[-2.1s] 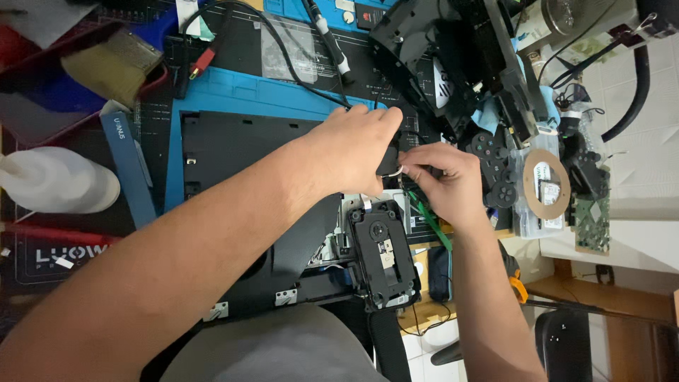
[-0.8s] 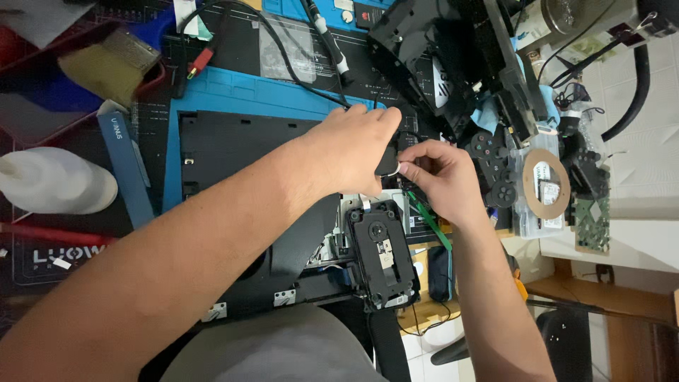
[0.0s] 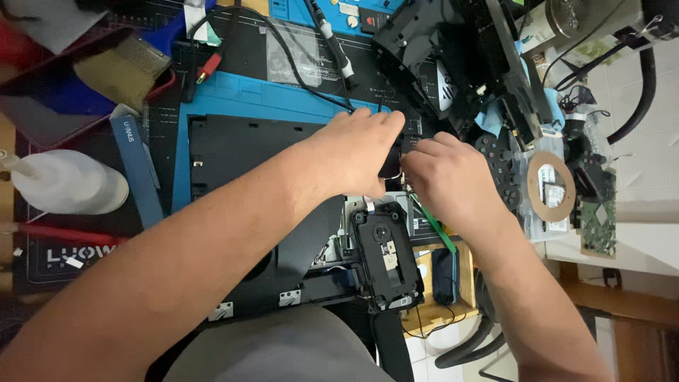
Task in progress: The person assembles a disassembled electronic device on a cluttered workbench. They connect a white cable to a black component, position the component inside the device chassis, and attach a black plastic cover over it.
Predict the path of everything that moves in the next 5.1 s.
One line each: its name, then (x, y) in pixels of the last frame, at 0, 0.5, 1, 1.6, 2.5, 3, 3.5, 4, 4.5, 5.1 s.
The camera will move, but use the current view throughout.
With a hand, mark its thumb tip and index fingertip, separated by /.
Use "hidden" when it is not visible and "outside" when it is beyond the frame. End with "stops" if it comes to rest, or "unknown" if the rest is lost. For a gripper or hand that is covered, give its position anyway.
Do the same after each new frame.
black optical drive laser assembly: (385, 257) (385, 257) (386, 248) (377, 233) stops
left hand: (377, 182)/(398, 121) (376, 185)/(386, 142) (396, 162)/(388, 134) stops
right hand: (412, 168)/(413, 175) (378, 299)/(410, 214) (363, 292)/(394, 232) (350, 275)/(381, 222) (410, 279)/(416, 264) (413, 276)/(418, 265) (404, 269)/(414, 243) (413, 257)/(417, 241) (408, 258)/(411, 242) (400, 268)/(410, 244)

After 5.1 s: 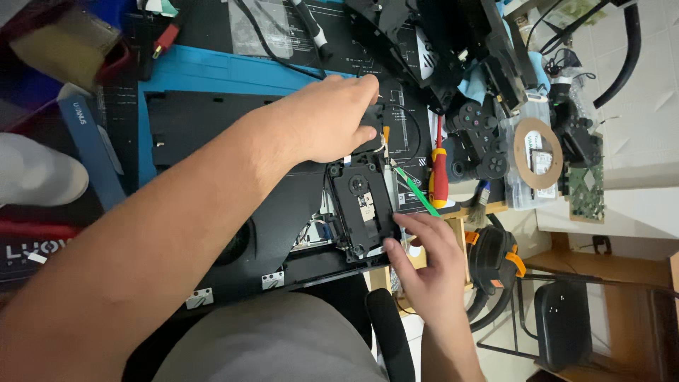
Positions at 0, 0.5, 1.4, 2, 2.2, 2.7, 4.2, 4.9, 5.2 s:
flat ribbon cable with blue tip: hidden hidden (339, 230) (345, 224) (345, 224) (354, 229) stops
left hand: (372, 134)/(367, 108) (371, 131)/(366, 108) (299, 276)/(306, 288) (314, 249)/(329, 265) (308, 250)/(327, 265) (329, 234)/(321, 249) (331, 229)/(324, 225) (326, 229)/(328, 223) (327, 228)/(331, 223)
right hand: (387, 242)/(396, 217) (332, 247)/(331, 221) (347, 233)/(345, 224) (347, 232)/(347, 223) (348, 232)/(348, 222) (349, 235)/(349, 224) stops

